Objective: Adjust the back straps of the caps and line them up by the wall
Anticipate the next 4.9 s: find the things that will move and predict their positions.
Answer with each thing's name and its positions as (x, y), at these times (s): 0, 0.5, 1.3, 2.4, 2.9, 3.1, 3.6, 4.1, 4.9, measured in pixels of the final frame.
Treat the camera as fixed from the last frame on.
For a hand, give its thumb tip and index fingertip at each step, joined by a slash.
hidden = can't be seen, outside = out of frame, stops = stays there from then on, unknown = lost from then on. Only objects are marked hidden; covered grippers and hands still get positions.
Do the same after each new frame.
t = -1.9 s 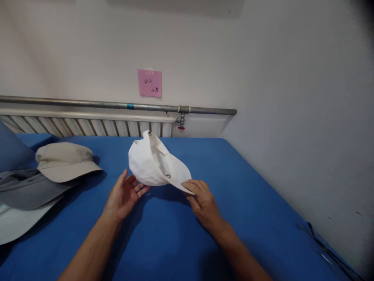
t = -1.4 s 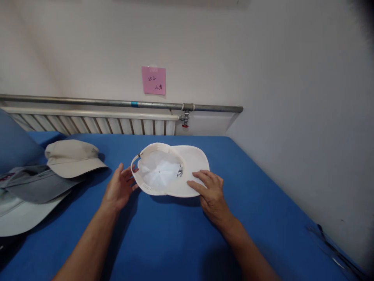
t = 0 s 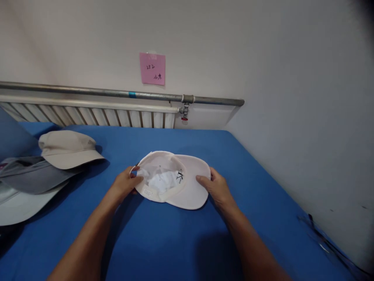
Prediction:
white cap with black logo: (173, 179) (173, 172) (177, 171) (176, 174) (176, 175) (176, 175) (176, 176) (178, 174) (173, 191)
left hand: (143, 175)/(141, 168) (139, 174)/(138, 163) (147, 175)/(145, 167) (142, 174)/(144, 169) (143, 173)/(143, 170) (143, 173)/(144, 169) (149, 171)/(146, 168) (148, 167)/(149, 168) (154, 171)/(154, 172)
right hand: (197, 174)/(198, 167) (200, 172)/(199, 171) (174, 195)/(168, 191) (166, 189)/(159, 182) (164, 191)/(160, 188) (163, 191)/(160, 190) (152, 201)/(151, 198) (153, 198)/(152, 201) (153, 217)/(155, 204)

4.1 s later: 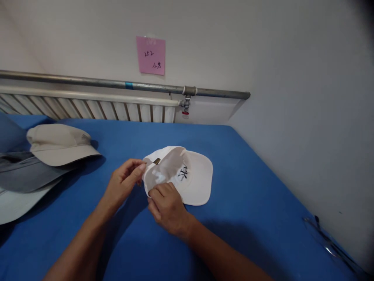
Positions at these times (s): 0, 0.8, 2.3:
white cap with black logo: (178, 173) (172, 191) (142, 232)
left hand: (145, 165)/(146, 166) (152, 169)/(152, 171) (98, 191)/(105, 195)
right hand: (150, 198)/(150, 201) (150, 221)/(152, 206) (196, 184)/(187, 177)

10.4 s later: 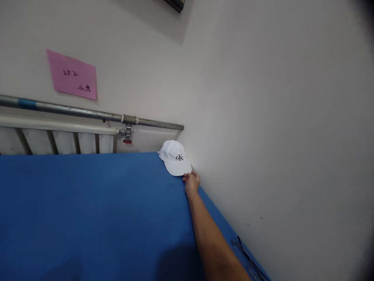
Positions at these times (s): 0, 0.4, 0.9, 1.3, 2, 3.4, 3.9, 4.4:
beige cap: hidden hidden hidden hidden (95, 240) outside outside outside
right hand: (189, 169)/(189, 169) (185, 178)/(185, 179) (156, 196)/(156, 196) (154, 197)/(154, 196) (149, 197)/(149, 192) (113, 261)/(120, 243) outside outside

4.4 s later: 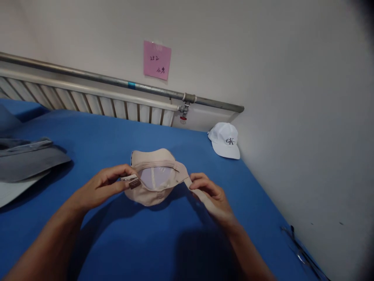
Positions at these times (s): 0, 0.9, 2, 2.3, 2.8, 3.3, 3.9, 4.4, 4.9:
beige cap: (155, 176) (153, 190) (158, 190) stops
left hand: (133, 183)/(136, 182) (146, 199)/(151, 197) (150, 197)/(150, 196) (152, 196)/(151, 196) (144, 211)/(151, 203) (149, 212)/(154, 207) (149, 210)/(150, 211) stops
right hand: (194, 192)/(192, 191) (167, 206)/(165, 207) (163, 209)/(163, 212) (161, 208)/(157, 210) (157, 209)/(157, 214) (162, 200)/(160, 204) (163, 205)/(158, 208) (162, 210)/(159, 215) (157, 214)/(157, 219)

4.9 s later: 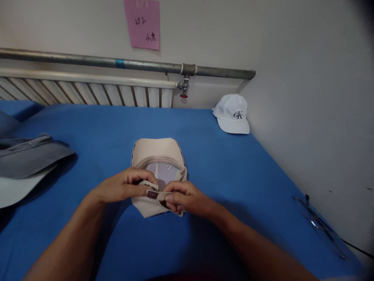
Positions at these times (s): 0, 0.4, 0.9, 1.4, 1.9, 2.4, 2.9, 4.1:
left hand: (154, 191)/(155, 193) (155, 191)/(157, 192) (154, 183)/(160, 182) (151, 187)/(157, 182) (159, 198)/(162, 188) (159, 192)/(161, 182) (162, 193)/(164, 183) (158, 186)/(156, 184)
right hand: (163, 196)/(164, 200) (164, 195)/(163, 198) (166, 189)/(167, 195) (164, 188)/(166, 193) (166, 190)/(167, 194) (167, 191)/(168, 194) (168, 189)/(169, 193) (170, 194)/(169, 186)

